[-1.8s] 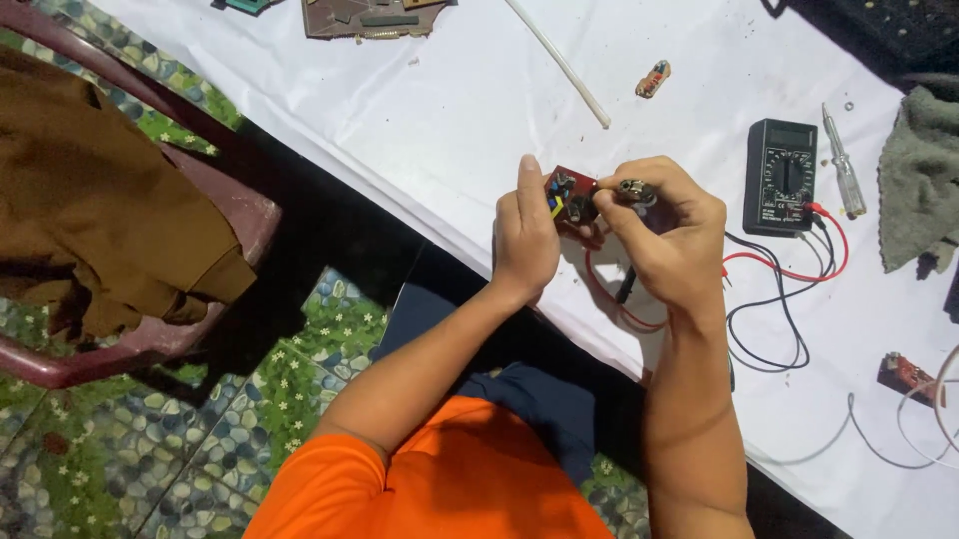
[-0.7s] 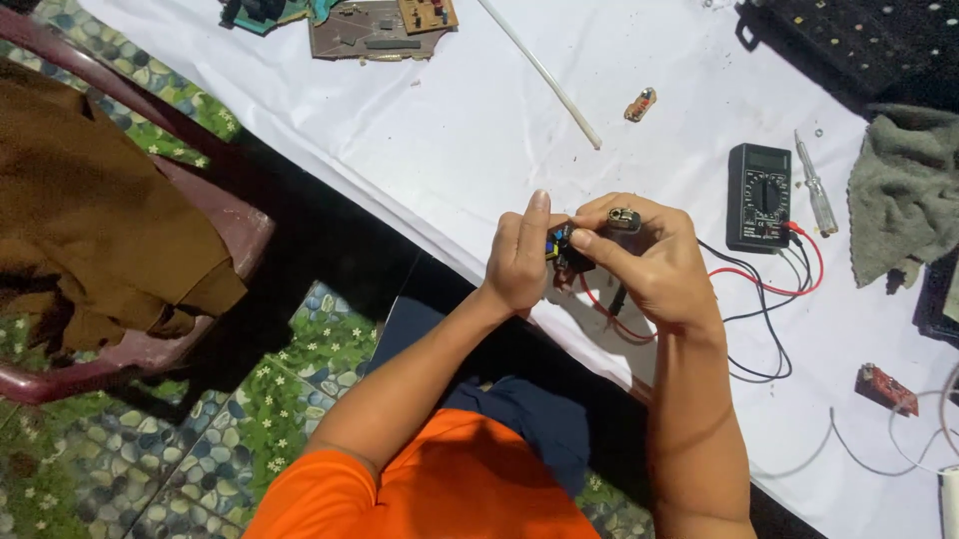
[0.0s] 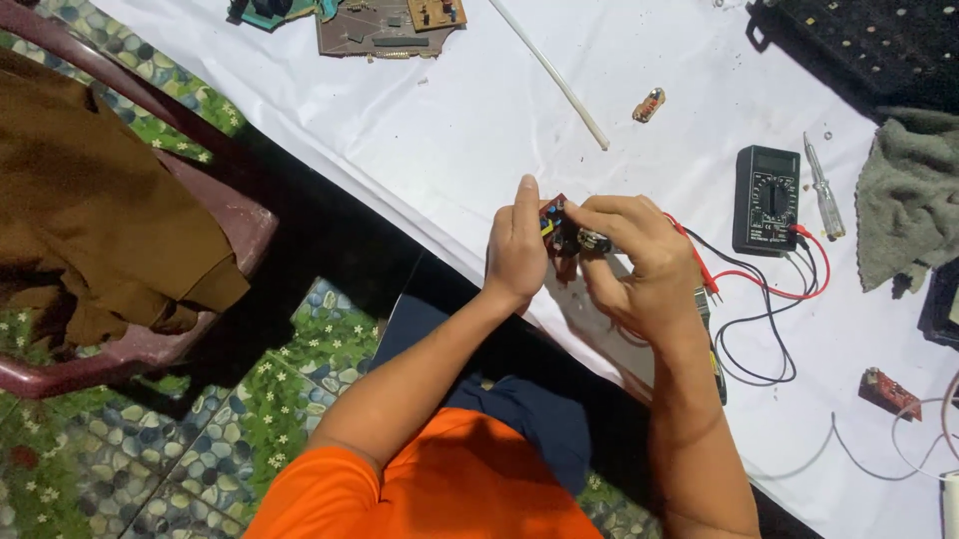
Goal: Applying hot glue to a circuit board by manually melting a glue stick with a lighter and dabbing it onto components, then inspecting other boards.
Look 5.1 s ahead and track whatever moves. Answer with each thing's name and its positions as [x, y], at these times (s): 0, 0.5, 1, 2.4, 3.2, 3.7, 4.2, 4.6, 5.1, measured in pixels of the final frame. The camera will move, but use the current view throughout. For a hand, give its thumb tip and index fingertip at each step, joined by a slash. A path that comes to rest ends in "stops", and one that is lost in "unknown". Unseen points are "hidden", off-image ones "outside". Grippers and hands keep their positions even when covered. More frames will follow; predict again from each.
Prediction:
small red circuit board with yellow and blue parts: [557, 228] [551, 217] [641, 225] hidden hidden hidden hidden hidden hidden
translucent purple lighter: [596, 243] [590, 258] [713, 287] hidden hidden [605, 123] [433, 13] [542, 145] [605, 338]
long tan circuit board: [436, 12] [436, 12] [436, 12] [436, 12] [436, 12] [436, 12] outside [490, 69] [521, 222]
left hand: [526, 187]/[562, 248] [530, 193]/[567, 221] [537, 205]/[584, 269] [436, 305]/[416, 294] [456, 299]/[426, 288] [453, 295]/[433, 288] [462, 273]/[419, 250] [463, 272]/[444, 258] [484, 300]/[476, 286]
right hand: [586, 233]/[569, 216] [567, 250]/[567, 203] [650, 270]/[665, 235] unknown

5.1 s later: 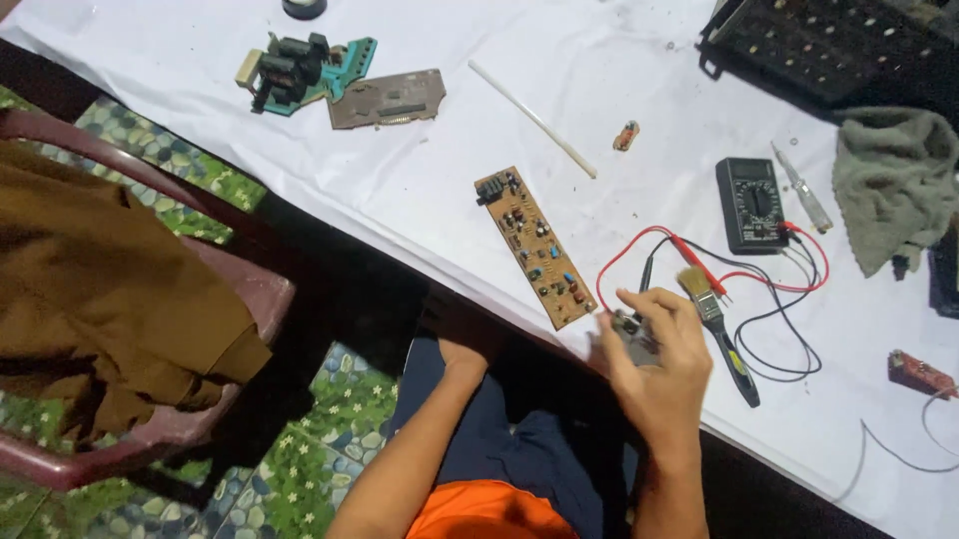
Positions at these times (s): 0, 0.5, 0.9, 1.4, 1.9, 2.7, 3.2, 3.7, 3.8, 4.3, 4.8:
translucent purple lighter: [634, 337] [681, 317] [674, 301] [686, 310] [684, 308] [684, 308] [673, 291] [592, 161] [597, 158] [601, 155] [732, 207]
black-handled paintbrush: [718, 332] [718, 332] [718, 332] [718, 332] [719, 338] [660, 261] [694, 285] [575, 127] [581, 128] [581, 129] [886, 193]
white glue stick: [532, 118] [532, 118] [532, 118] [532, 118] [532, 118] [532, 118] [532, 118] [532, 118] [543, 124] [543, 127] [814, 161]
left hand: [506, 338]/[496, 327] [481, 325]/[482, 316] [479, 329]/[485, 318] [521, 367]/[530, 356] [523, 390]/[538, 379] [487, 378]/[500, 371] [472, 388]/[471, 375] [485, 383]/[480, 368] stops
right hand: [606, 317]/[620, 292] [668, 317]/[664, 284] [656, 300]/[665, 275] [661, 297]/[676, 278] [722, 352]/[732, 335] [628, 286]/[654, 260] [668, 303]/[687, 311] [577, 165]/[586, 140] [582, 162]/[591, 143] [553, 167]/[578, 143] [869, 225]/[886, 222]

